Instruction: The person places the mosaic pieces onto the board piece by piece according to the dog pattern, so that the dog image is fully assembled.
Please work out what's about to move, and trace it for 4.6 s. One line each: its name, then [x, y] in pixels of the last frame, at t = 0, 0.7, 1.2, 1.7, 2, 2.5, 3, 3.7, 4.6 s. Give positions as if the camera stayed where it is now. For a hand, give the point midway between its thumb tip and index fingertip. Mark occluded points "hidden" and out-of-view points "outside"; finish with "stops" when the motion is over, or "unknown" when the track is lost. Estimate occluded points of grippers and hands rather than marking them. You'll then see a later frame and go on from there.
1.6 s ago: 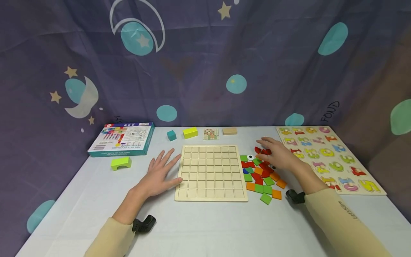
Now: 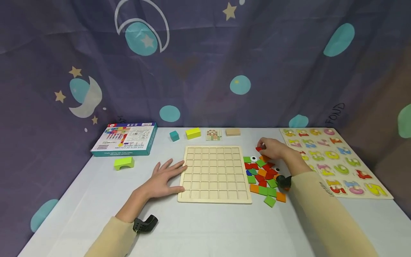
red quarter-circle mosaic tile: [259, 148] [252, 148] [247, 148] [221, 148] [209, 148] [200, 149] stops
right hand: [265, 151] [264, 152] [250, 144] [225, 145] [214, 144] [205, 146] [203, 149] [203, 150] [248, 144]

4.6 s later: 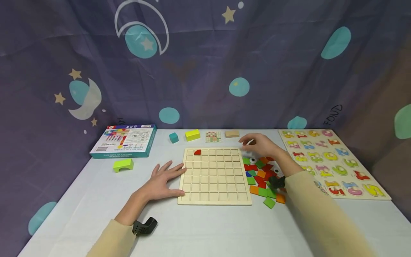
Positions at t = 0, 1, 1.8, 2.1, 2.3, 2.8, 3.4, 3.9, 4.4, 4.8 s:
orange square mosaic tile: [264, 160] [264, 159] [246, 150] [232, 150] [225, 151] [208, 151] [204, 152] stops
right hand: [247, 145] [270, 161] [251, 148] [237, 148] [229, 149] [213, 149] [209, 151] [216, 149] [241, 147] [261, 150]

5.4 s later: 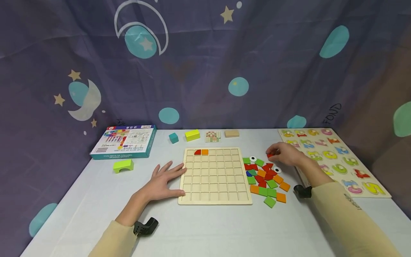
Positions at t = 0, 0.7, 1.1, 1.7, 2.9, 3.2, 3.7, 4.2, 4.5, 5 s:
red quarter-circle mosaic tile: [269, 155] [262, 153] [243, 150] [218, 149] [212, 152] stops
right hand: [274, 157] [266, 152] [248, 148] [223, 147] [218, 149] [226, 147] [248, 150] [257, 159] stops

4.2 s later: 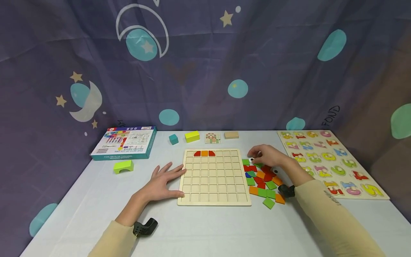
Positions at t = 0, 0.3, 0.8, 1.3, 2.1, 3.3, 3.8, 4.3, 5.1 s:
red quarter-circle mosaic tile: [253, 168] [253, 168] [253, 168] [253, 168] [253, 167] [226, 157] [207, 158] [195, 158] [188, 159]
right hand: [256, 160] [256, 162] [256, 161] [258, 169] [258, 169] [231, 156] [213, 156] [200, 156] [194, 159]

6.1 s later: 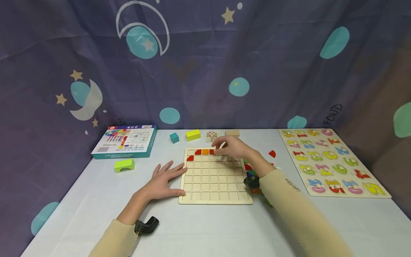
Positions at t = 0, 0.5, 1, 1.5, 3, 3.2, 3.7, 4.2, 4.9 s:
green square mosaic tile: [247, 160] [247, 160] [247, 160] [247, 160] [214, 159] [202, 161] [190, 163] stops
right hand: [219, 150] [243, 150] [257, 159] [257, 159] [219, 157] [207, 159] [196, 162] [194, 164] [204, 161]

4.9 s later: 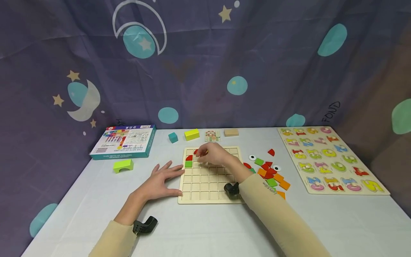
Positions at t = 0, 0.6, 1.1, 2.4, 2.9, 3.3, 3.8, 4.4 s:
right hand: [203, 160] [236, 158] [253, 161] [277, 160] [281, 153] [274, 158] [271, 167] [271, 169]

